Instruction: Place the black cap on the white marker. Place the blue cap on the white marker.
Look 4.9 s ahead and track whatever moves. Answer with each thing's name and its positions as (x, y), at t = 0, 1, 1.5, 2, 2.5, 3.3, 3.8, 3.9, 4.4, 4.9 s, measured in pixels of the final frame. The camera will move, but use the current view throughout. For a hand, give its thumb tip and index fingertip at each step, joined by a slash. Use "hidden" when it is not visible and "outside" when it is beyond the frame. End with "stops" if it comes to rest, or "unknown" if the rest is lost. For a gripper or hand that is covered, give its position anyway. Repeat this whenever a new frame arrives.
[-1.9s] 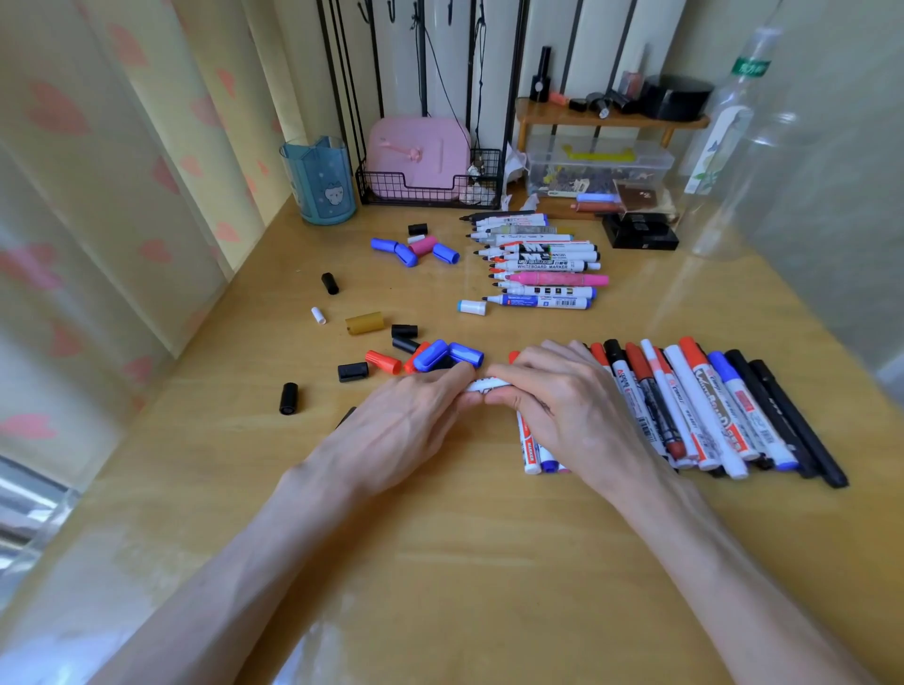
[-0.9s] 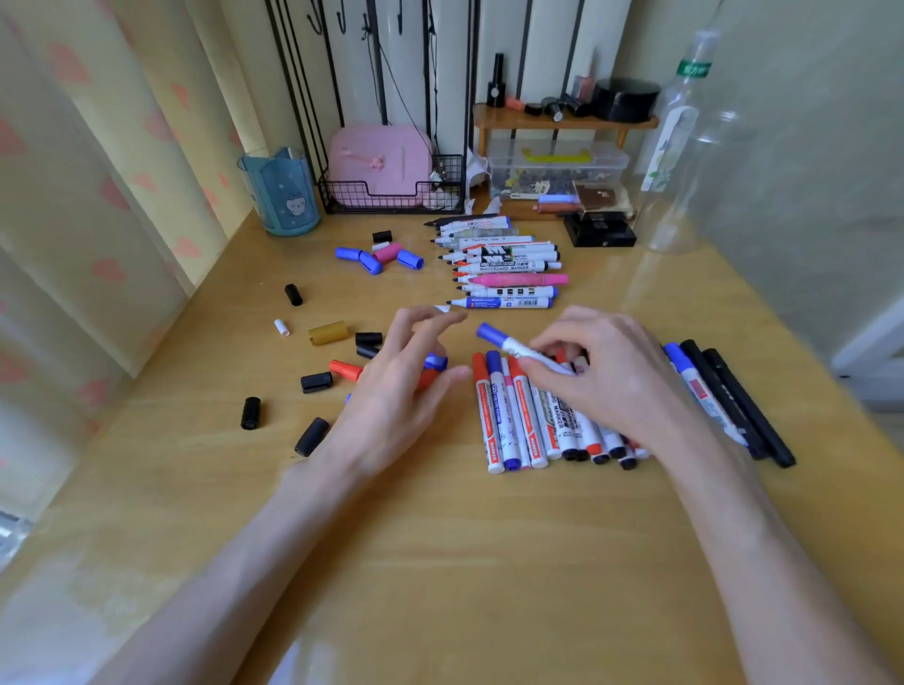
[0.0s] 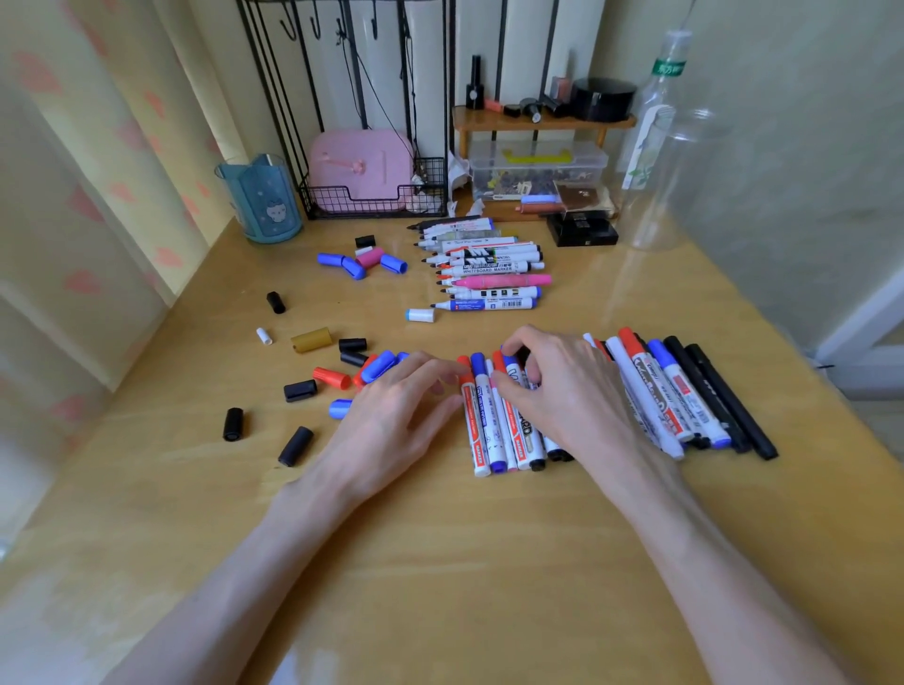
white whiteboard marker with black end: (528, 421) (532, 475) stops
white marker with blue label: (484, 304) (478, 318) (473, 344) (474, 348) (452, 372) (454, 372) (447, 374) (445, 375) (432, 379) (424, 382)
blue marker cap: (340, 408) (340, 408) (340, 408) (345, 407) (374, 390) (334, 412) stops
black marker cap: (295, 446) (295, 446) (295, 446) (295, 446) (295, 446) (295, 446) (307, 425) (325, 405) (362, 390) (372, 389)
left hand: (458, 397)/(466, 370) (368, 353)/(381, 334) (373, 380)/(364, 355) (358, 427)/(350, 398) (386, 398)/(379, 388) (353, 411)/(337, 394) (321, 434)/(301, 427) (336, 417)/(321, 409) (374, 401)/(366, 387) (385, 400)/(380, 377)
right hand: (491, 365)/(508, 348) (477, 318)/(479, 305) (481, 348)/(480, 338) (487, 356)/(485, 346) (464, 374)/(453, 367) (475, 374)/(458, 362) (470, 377)/(453, 364) (467, 378)/(448, 363) (457, 379)/(436, 362) (448, 379)/(428, 364)

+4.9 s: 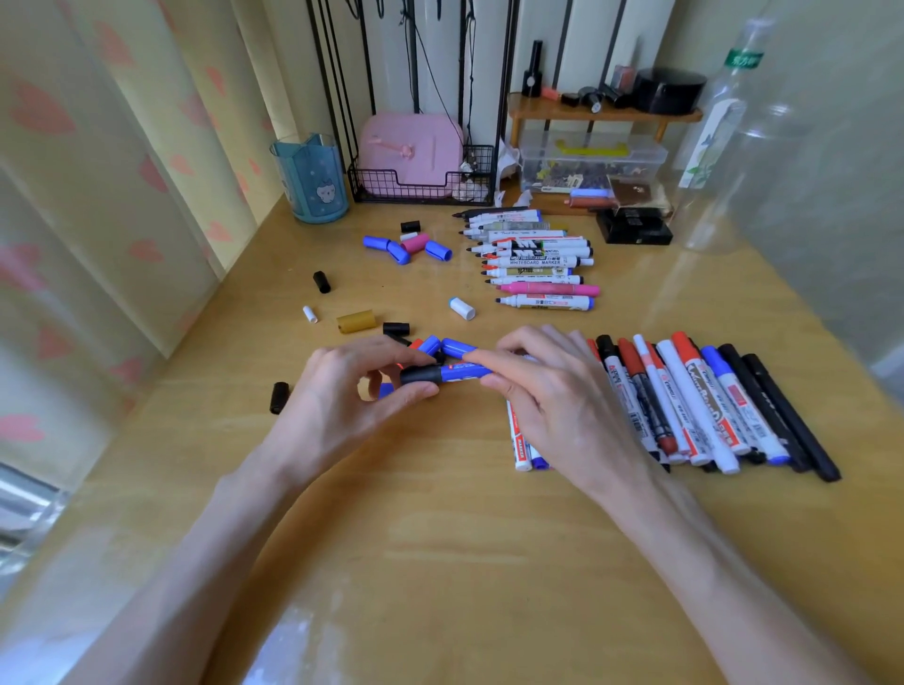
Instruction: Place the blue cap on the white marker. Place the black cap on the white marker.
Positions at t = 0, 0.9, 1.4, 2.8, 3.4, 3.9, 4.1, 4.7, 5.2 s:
white marker with blue label: (472, 371) (494, 364) (488, 357) (487, 357) (487, 357) (479, 361) (479, 364) (468, 372) (470, 368)
black marker cap: (421, 374) (438, 402) stops
black marker cap: (348, 370) (348, 370) (388, 355) (419, 361) (357, 375) stops
black marker cap: (280, 397) (280, 397) (280, 397) (280, 397) (280, 397) (383, 367) (405, 370) (424, 373) (433, 369)
left hand: (433, 386)/(428, 363) (399, 375)/(394, 359) (390, 370)/(377, 356) (417, 370)/(403, 360) (309, 392)/(277, 366) (400, 381)/(381, 367) (418, 382)/(405, 367) (433, 381)/(428, 363) (441, 374)/(447, 360)
right hand: (496, 370)/(477, 353) (522, 367)/(504, 353) (515, 362)/(497, 343) (516, 362)/(495, 343) (514, 362)/(497, 343) (505, 363)/(488, 346) (503, 367)/(482, 348) (502, 371)/(478, 354) (509, 365)/(482, 354)

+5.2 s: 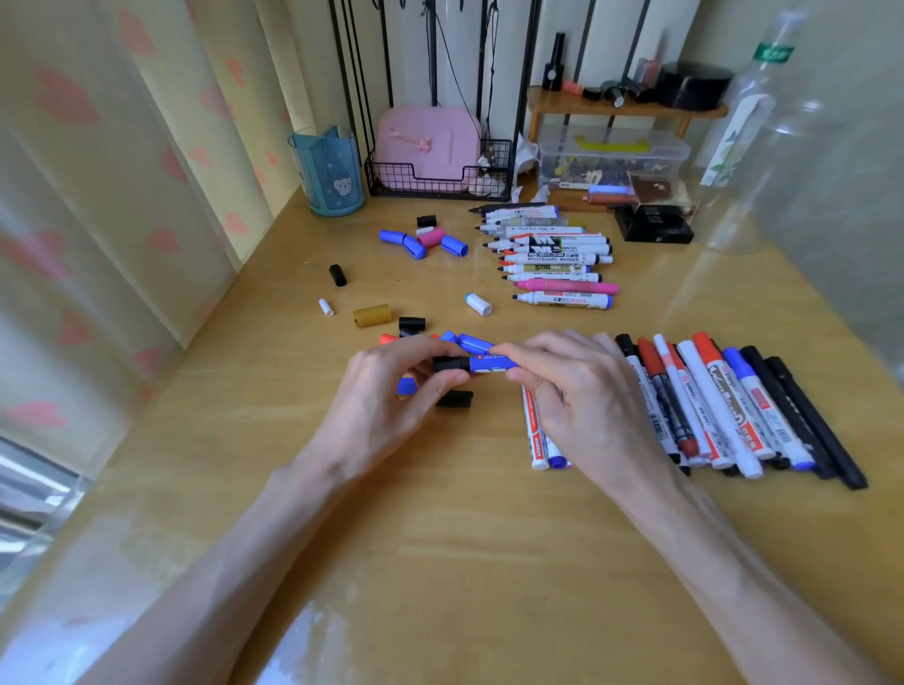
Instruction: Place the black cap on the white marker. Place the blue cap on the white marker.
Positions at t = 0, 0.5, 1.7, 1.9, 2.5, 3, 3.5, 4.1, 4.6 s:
white marker with blue label: (496, 364) (645, 338) (626, 420) stops
black marker cap: (452, 364) (589, 307) (596, 341) stops
white marker with gold label: (564, 299) (564, 299) (564, 299) (564, 299) (551, 287) (547, 329) (542, 342) (535, 353) (540, 347)
blue marker cap: (449, 339) (449, 339) (449, 339) (449, 339) (449, 339) (442, 346) (468, 343) (476, 353) (483, 346)
left hand: (459, 370)/(465, 356) (528, 349)/(538, 315) (474, 347)/(486, 330) (428, 327)/(442, 311) (445, 343)/(432, 326) (438, 346)/(431, 343) (468, 352)/(466, 336) (476, 364)/(481, 346) (482, 357)/(490, 338)
right hand: (528, 363)/(501, 350) (618, 329)/(626, 332) (560, 327)/(564, 305) (556, 307)/(557, 285) (542, 296)/(546, 279) (547, 339)/(540, 321) (538, 351)/(531, 334) (526, 356)/(523, 347) (525, 353)/(522, 339)

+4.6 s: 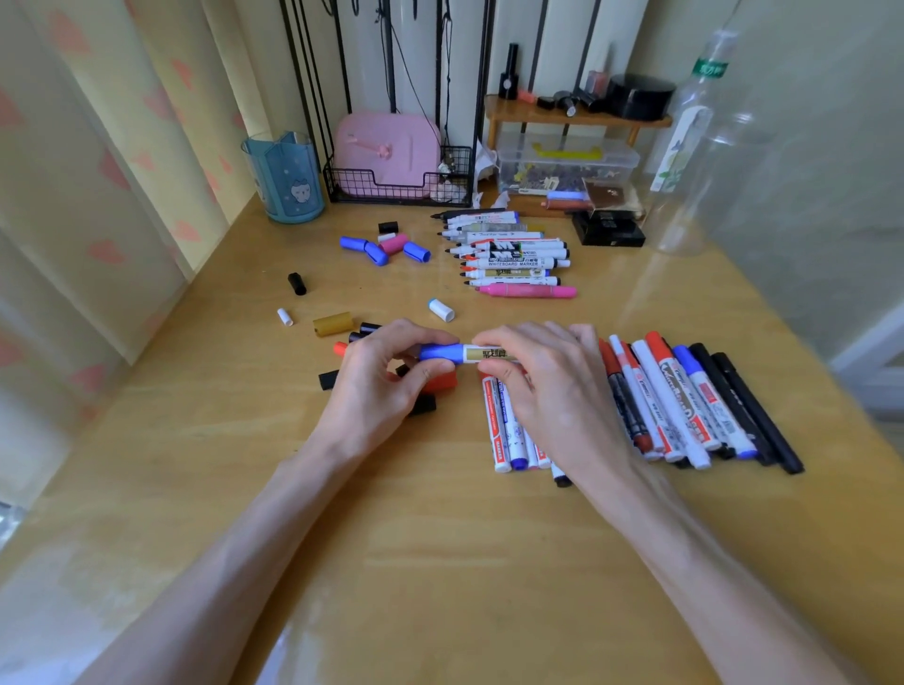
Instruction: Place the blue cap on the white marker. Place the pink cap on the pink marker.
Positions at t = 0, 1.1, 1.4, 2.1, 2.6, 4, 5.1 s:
white marker with gold label: (494, 353) (632, 368) hidden hidden hidden hidden hidden
blue marker cap: (441, 353) (599, 340) hidden hidden hidden hidden hidden
pink marker: (528, 291) (528, 291) (528, 291) (512, 308) (495, 282) (509, 328) (500, 336)
pink marker cap: (393, 244) (393, 244) (393, 244) (393, 244) (393, 243) (426, 329) (428, 336)
left hand: (444, 363)/(451, 344) (504, 362)/(510, 337) (438, 340)/(445, 316) (370, 285)/(377, 266) (395, 252)/(385, 231) (419, 334)/(428, 294) (430, 348)/(420, 333)
right hand: (486, 358)/(482, 344) (590, 342)/(608, 325) (520, 311)/(524, 290) (508, 312)/(510, 295) (487, 282)/(492, 271) (512, 339)/(506, 319) (514, 346)/(501, 322)

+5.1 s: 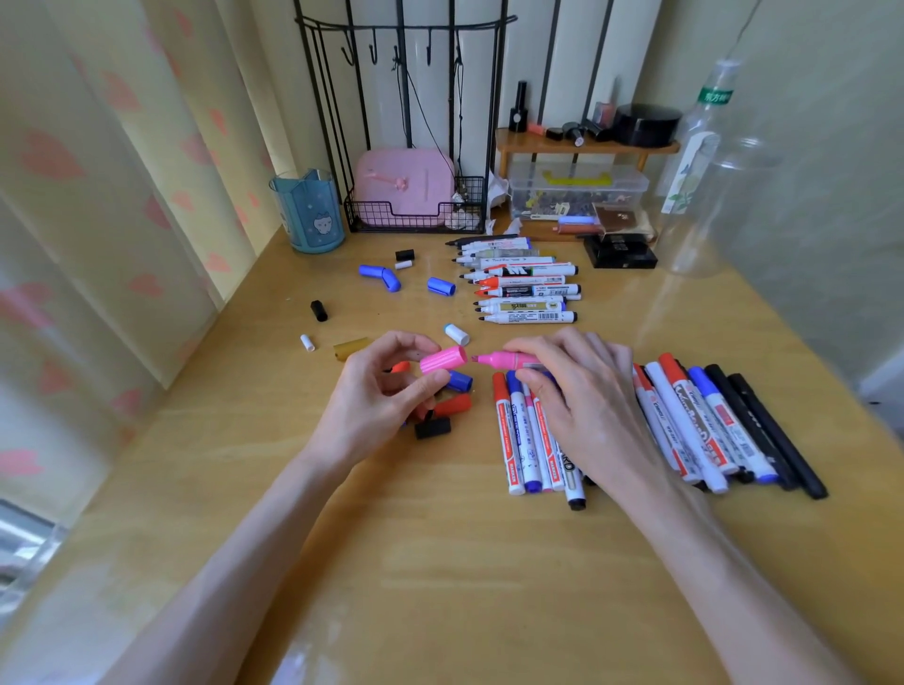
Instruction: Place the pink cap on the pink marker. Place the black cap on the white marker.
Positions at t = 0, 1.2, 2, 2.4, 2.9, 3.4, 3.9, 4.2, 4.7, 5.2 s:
pink marker: (511, 360) (498, 386) (512, 380) (534, 389) (636, 374) (679, 386) (655, 400) stops
pink marker cap: (442, 360) (463, 386) (470, 377) (480, 375) (594, 346) (642, 359) stops
slim white marker with black tip: (530, 318) (530, 318) (530, 318) (530, 318) (530, 318) (530, 318) (530, 318) (530, 318) (505, 312) (496, 313)
left hand: (444, 373)/(435, 358) (468, 390)/(471, 379) (460, 379)/(462, 363) (470, 377)/(475, 355) (511, 378)/(519, 337) (520, 379)/(530, 346) (443, 356)/(455, 324) (412, 349)/(425, 317) (399, 338)/(411, 308) (389, 336)/(403, 306)
right hand: (525, 369)/(513, 346) (501, 389)/(499, 374) (507, 386)/(504, 367) (500, 393)/(506, 368) (598, 367)/(613, 367) (644, 363)/(666, 370) (525, 335)/(528, 312) (509, 334)/(508, 306) (516, 320)/(508, 306) (498, 329)/(492, 311)

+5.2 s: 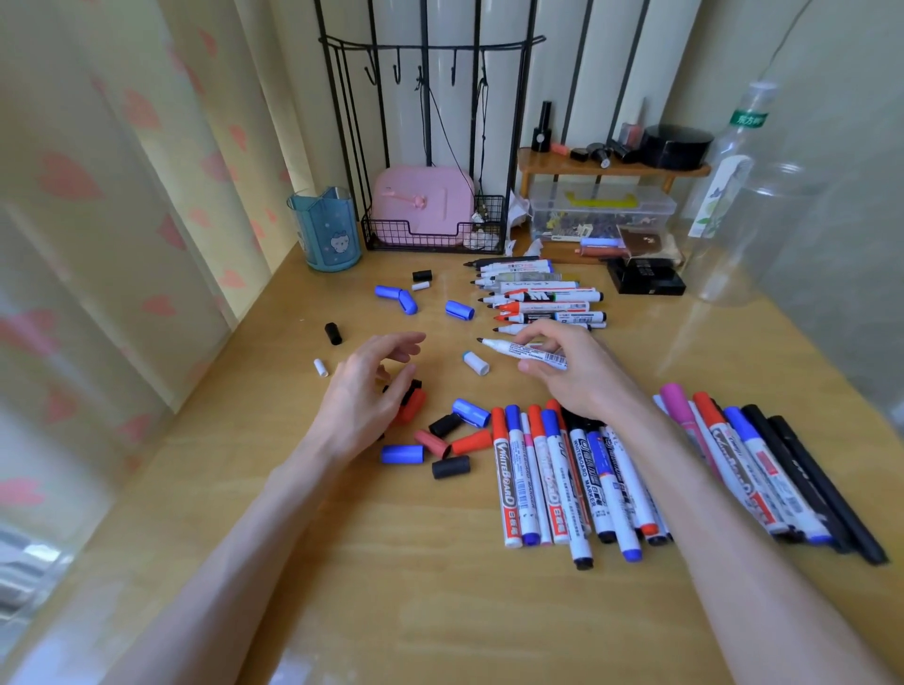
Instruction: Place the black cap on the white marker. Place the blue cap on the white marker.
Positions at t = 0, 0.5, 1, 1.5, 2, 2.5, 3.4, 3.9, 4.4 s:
slim white marker with black tip: (525, 353) (511, 358) (502, 362) (517, 377) (525, 388) (514, 404) (502, 406) (500, 407) (574, 405)
black marker cap: (397, 395) (397, 395) (397, 395) (396, 393) (440, 390) (456, 403) (452, 405) (452, 405) (530, 369)
left hand: (407, 365)/(422, 335) (369, 359)/(384, 326) (398, 391)/(391, 373) (399, 386)/(390, 383) (436, 398)/(445, 386) (454, 412)/(463, 397) (451, 405)/(462, 404) (457, 406)/(463, 401) (496, 403)/(500, 348)
right hand: (521, 360)/(514, 342) (508, 368)/(512, 350) (506, 368)/(503, 354) (520, 382)/(511, 364) (533, 390)/(514, 372) (522, 404)/(500, 385) (514, 409)/(508, 388) (518, 409)/(506, 388) (557, 394)/(569, 401)

